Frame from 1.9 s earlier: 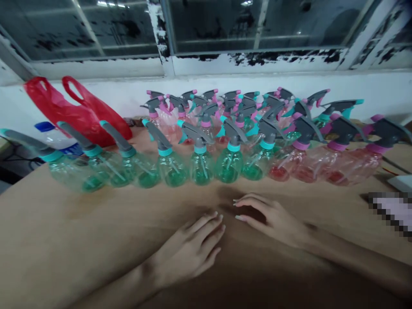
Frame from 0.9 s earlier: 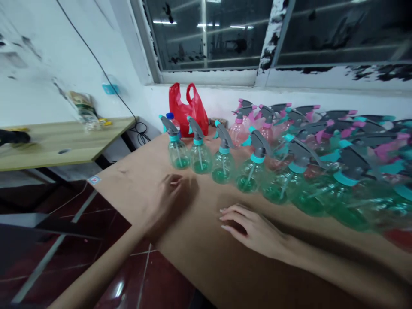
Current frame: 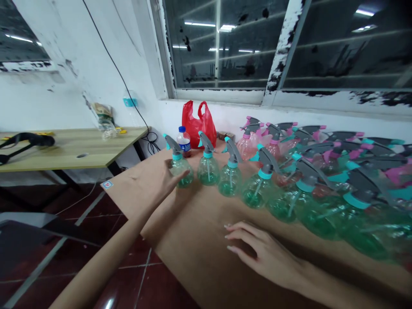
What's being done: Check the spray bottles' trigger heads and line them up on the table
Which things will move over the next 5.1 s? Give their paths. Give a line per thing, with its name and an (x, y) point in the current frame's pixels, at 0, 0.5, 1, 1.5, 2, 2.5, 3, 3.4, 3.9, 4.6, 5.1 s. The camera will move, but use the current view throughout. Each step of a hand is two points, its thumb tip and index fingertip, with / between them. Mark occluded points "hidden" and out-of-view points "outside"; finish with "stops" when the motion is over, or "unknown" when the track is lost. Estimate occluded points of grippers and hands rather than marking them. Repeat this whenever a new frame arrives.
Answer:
green spray bottle with grey and teal trigger: (180, 166) (293, 259) outside outside outside outside outside outside outside outside outside
left hand: (182, 164)/(178, 159) (308, 299)/(274, 235) outside outside/(374, 270) outside/(370, 271) outside/(376, 276) outside/(381, 280) outside/(386, 281) outside/(382, 281) outside/(387, 280) outside/(388, 282)
right hand: (235, 248)/(228, 243) (299, 280)/(296, 221) outside outside outside outside outside outside outside outside outside

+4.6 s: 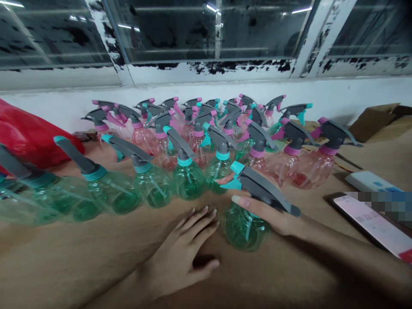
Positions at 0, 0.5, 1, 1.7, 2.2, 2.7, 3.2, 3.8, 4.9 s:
right hand: (234, 202)/(225, 185) (234, 201)/(224, 185) (234, 201)/(225, 185) (234, 197)/(229, 187) (235, 201)/(227, 185) (235, 201)/(229, 185) (237, 192)/(239, 196) (235, 199)/(230, 185) (236, 197)/(230, 182)

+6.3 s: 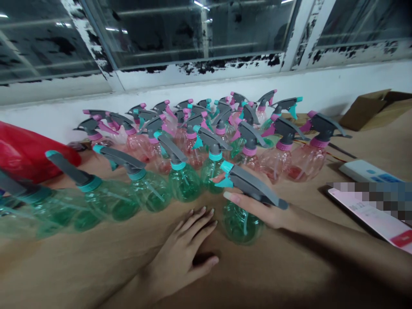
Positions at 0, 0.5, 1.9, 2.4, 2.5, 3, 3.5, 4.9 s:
green spray bottle with grey and teal trigger: (244, 211) (244, 209) outside outside outside outside outside outside
green spray bottle with grey and teal trigger: (15, 217) (15, 217) (15, 217) (15, 217) outside outside outside (225, 225)
left hand: (214, 258)/(217, 224) (211, 248)/(215, 214) outside outside outside outside outside (239, 263)/(218, 210)
right hand: (227, 198)/(221, 186) (228, 196)/(229, 191) unknown

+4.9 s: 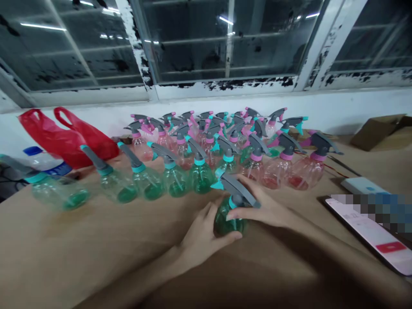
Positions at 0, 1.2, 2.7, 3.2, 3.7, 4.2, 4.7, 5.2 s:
green spray bottle with grey and teal trigger: (231, 211) hidden (250, 200) (253, 196) (251, 199) stops
left hand: (239, 235)/(226, 197) (226, 240)/(228, 208) (225, 238)/(225, 211) stops

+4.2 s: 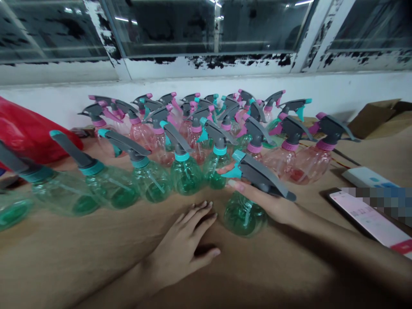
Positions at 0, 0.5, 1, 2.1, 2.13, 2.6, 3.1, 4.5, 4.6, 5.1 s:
right hand: (231, 185)/(222, 177) (232, 186)/(220, 176) (230, 186)/(219, 169) (232, 183)/(225, 173) (232, 183)/(226, 173) (232, 182)/(225, 177) (233, 183)/(225, 172) (234, 184)/(228, 176) (234, 183)/(227, 175) (234, 184)/(224, 173)

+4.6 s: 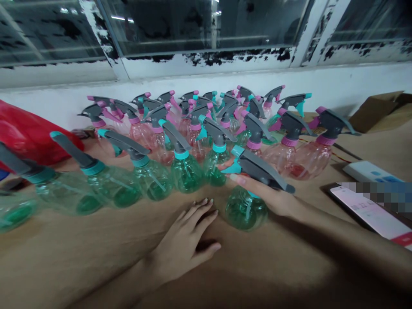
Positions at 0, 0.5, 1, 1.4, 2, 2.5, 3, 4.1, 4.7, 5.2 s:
green spray bottle with grey and teal trigger: (248, 197) (248, 198) (248, 198) (249, 196) (248, 197) (250, 198) (246, 200) outside outside (11, 215)
right hand: (233, 179)/(226, 171) (233, 180)/(223, 170) (232, 180)/(220, 167) (233, 180)/(220, 167) (232, 179)/(220, 171) (234, 179)/(229, 180) (232, 181)/(224, 170) outside outside (9, 178)/(15, 160)

